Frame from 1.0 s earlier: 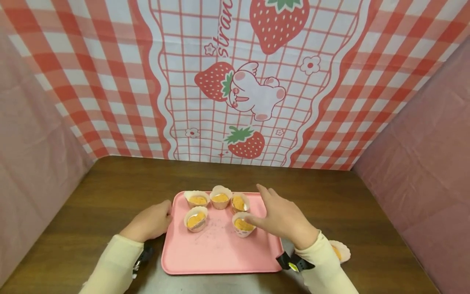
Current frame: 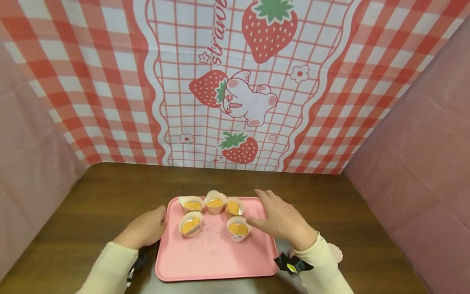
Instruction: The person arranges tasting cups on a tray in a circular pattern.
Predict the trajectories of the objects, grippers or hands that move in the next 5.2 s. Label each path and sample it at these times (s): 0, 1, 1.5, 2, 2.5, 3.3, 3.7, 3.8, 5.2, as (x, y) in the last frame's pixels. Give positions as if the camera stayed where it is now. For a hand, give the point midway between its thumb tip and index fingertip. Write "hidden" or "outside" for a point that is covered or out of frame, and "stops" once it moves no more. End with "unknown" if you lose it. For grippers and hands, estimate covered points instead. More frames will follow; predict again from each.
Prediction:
paper tasting cup with orange filling: (302, 255) (302, 255) (302, 255) (299, 252) (292, 223) (258, 201) (253, 199) (254, 200) (239, 201)
right hand: (255, 203) (292, 235) (295, 250) (302, 250) (288, 221) (256, 200) (252, 200) (253, 199) (240, 201)

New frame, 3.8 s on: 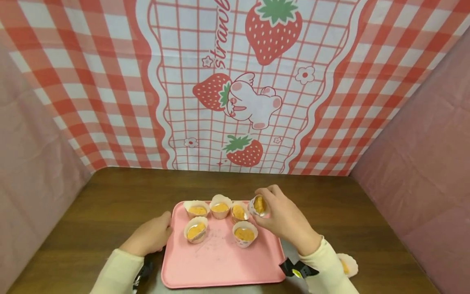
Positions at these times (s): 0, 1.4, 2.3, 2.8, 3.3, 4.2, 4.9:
paper tasting cup with orange filling: (259, 206) (245, 207) (229, 240) (229, 242) (229, 250) stops
right hand: (258, 204) (245, 205) (228, 239) (228, 243) (229, 251) stops

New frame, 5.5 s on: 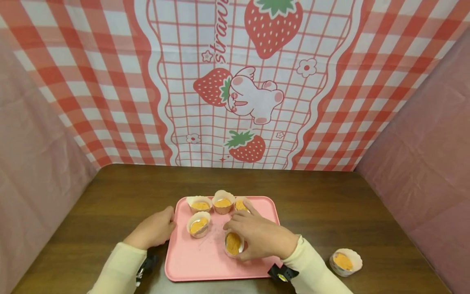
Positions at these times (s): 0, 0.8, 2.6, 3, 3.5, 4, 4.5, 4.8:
paper tasting cup with orange filling: (344, 262) (344, 262) hidden (325, 237) (317, 222) (303, 204) (293, 197) (283, 194)
right hand: (233, 243) (236, 223) unknown

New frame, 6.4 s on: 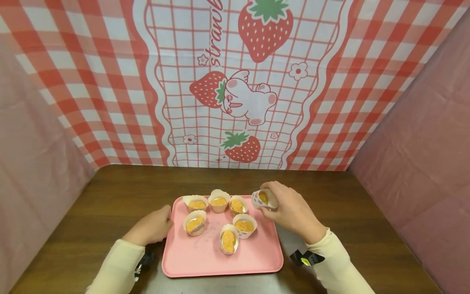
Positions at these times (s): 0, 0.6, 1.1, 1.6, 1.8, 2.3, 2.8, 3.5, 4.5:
paper tasting cup with orange filling: (264, 200) (239, 206) (213, 225) (206, 237) stops
right hand: (264, 199) (241, 205) (216, 224) (209, 236) (208, 235) (209, 234) (228, 214) (256, 194) (261, 193)

